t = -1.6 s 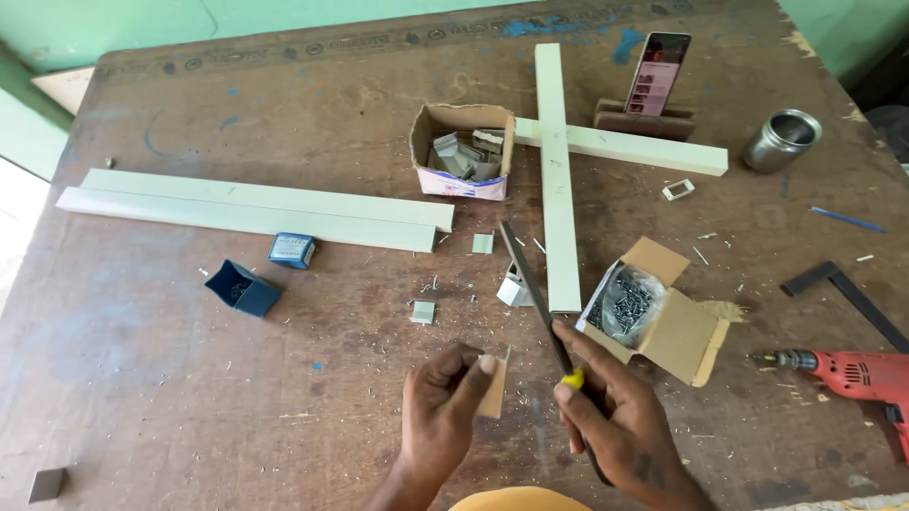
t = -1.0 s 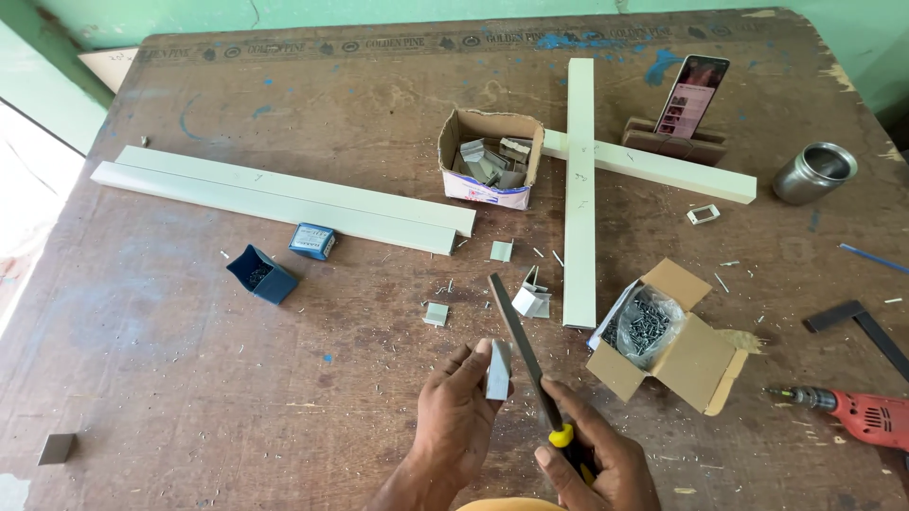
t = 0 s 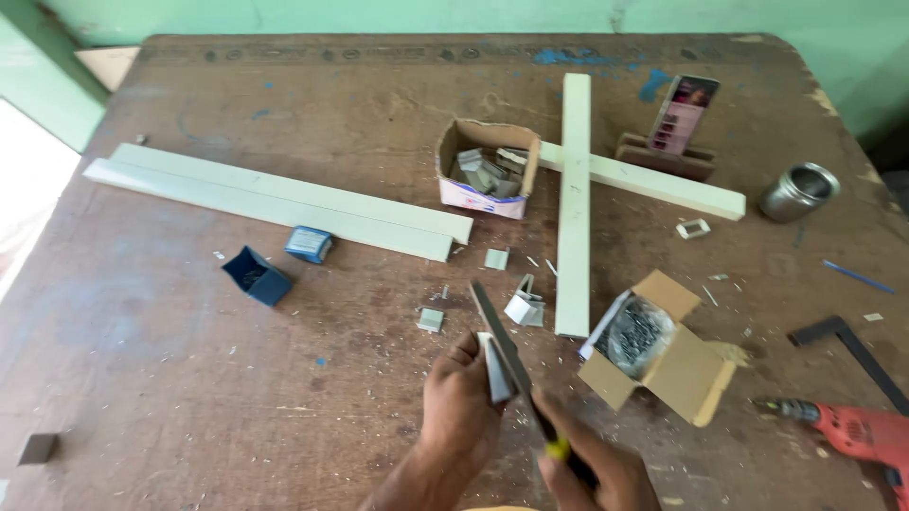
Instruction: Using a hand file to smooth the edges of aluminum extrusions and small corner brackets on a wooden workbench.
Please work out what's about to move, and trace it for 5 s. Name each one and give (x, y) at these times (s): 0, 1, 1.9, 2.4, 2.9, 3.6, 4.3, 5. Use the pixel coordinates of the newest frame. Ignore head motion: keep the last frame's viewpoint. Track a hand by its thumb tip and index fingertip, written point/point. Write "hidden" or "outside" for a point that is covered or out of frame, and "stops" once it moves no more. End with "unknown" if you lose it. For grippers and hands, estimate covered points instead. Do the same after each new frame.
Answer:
hand file with yellow and black handle: (527, 396) (563, 358) (550, 357) (554, 355) (565, 365) (591, 361) (591, 337) hidden
small aluminum corner bracket: (494, 368) (502, 367) (487, 349) (486, 352) (463, 341) (525, 372) (535, 404) (501, 342)
left hand: (497, 350)/(504, 343) (514, 354)/(511, 360) (491, 341)/(491, 344) (482, 338)/(480, 339) (471, 325)/(476, 331) (509, 364)/(504, 352) (526, 393)/(547, 387) (461, 337)/(500, 335)
right hand: (546, 457)/(547, 398) (559, 409)/(567, 346) (553, 415)/(550, 353) (557, 404)/(561, 351) (564, 426)/(578, 361) (561, 410)/(596, 347) (581, 404)/(605, 339) unknown

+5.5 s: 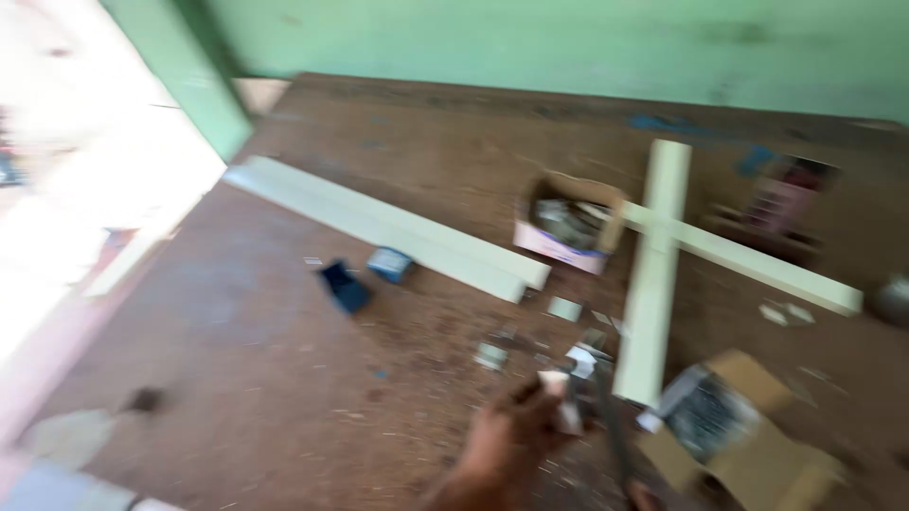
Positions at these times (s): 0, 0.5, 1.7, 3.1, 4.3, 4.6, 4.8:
hand file with yellow and black handle: hidden (597, 505) (612, 493) (654, 475) (646, 461) (602, 479) (589, 487)
small aluminum corner bracket: (562, 400) (580, 386) (600, 391) (607, 424) (549, 413) (571, 408) (580, 403)
left hand: (551, 388)/(564, 381) (562, 389)/(592, 377) (594, 403)/(614, 397) (626, 453)/(623, 420) (518, 375)/(565, 378) (541, 393)/(568, 370) (547, 385)/(577, 361)

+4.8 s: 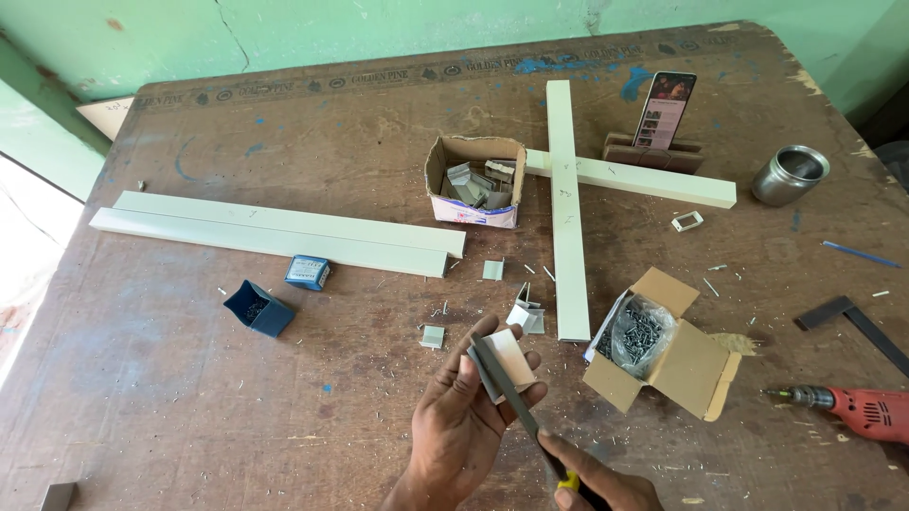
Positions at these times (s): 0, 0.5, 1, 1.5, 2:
hand file with yellow and black handle: (537, 437) (540, 411) (540, 438) (540, 366) (537, 461)
small aluminum corner bracket: (501, 365) (534, 380) (484, 358) (406, 392) (418, 442)
left hand: (464, 358)/(492, 325) (492, 368)/(523, 344) (452, 363)/(475, 329) (363, 383)/(379, 369) (413, 459)/(406, 440)
right hand: (564, 479)/(555, 431) (563, 475)/(550, 417) (568, 481)/(547, 441) (480, 482)/(455, 440) (574, 510)/(544, 454)

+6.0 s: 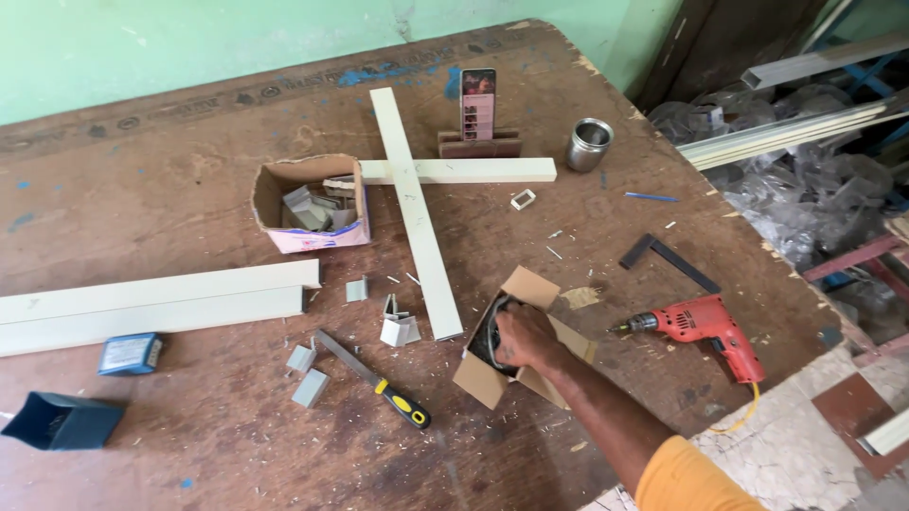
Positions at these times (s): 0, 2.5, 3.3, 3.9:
white cardboard box of screws: (514, 341) (509, 365) (515, 350) (514, 358)
right hand: (504, 351)/(510, 329) (544, 358)/(544, 336) (554, 389)/(549, 363) (548, 344)/(550, 330)

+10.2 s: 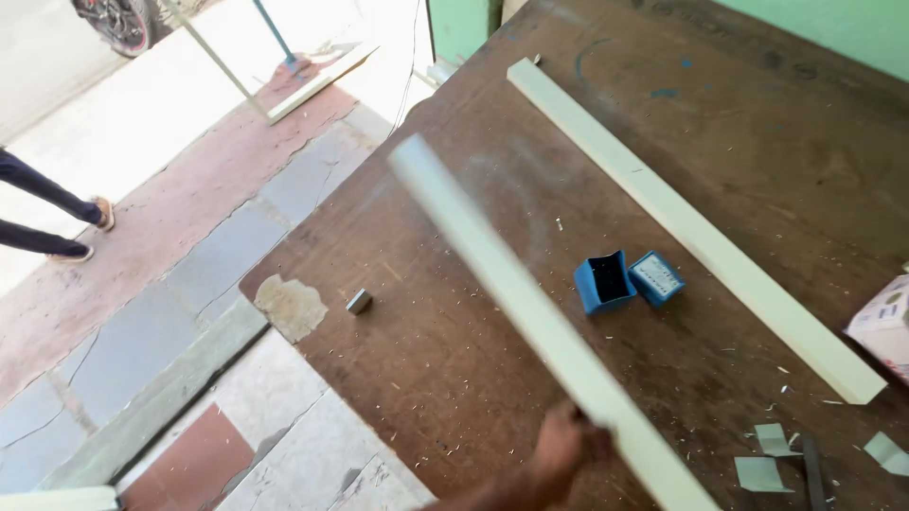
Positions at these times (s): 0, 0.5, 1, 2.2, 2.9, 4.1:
hand file with yellow and black handle: (814, 476) (814, 476) (814, 476) (814, 476) outside outside
long white aluminum extrusion: (557, 348) (514, 440) (522, 445) outside (605, 509) outside
left hand: (602, 422)/(606, 413) (575, 479)/(579, 497) outside/(573, 463) outside outside outside

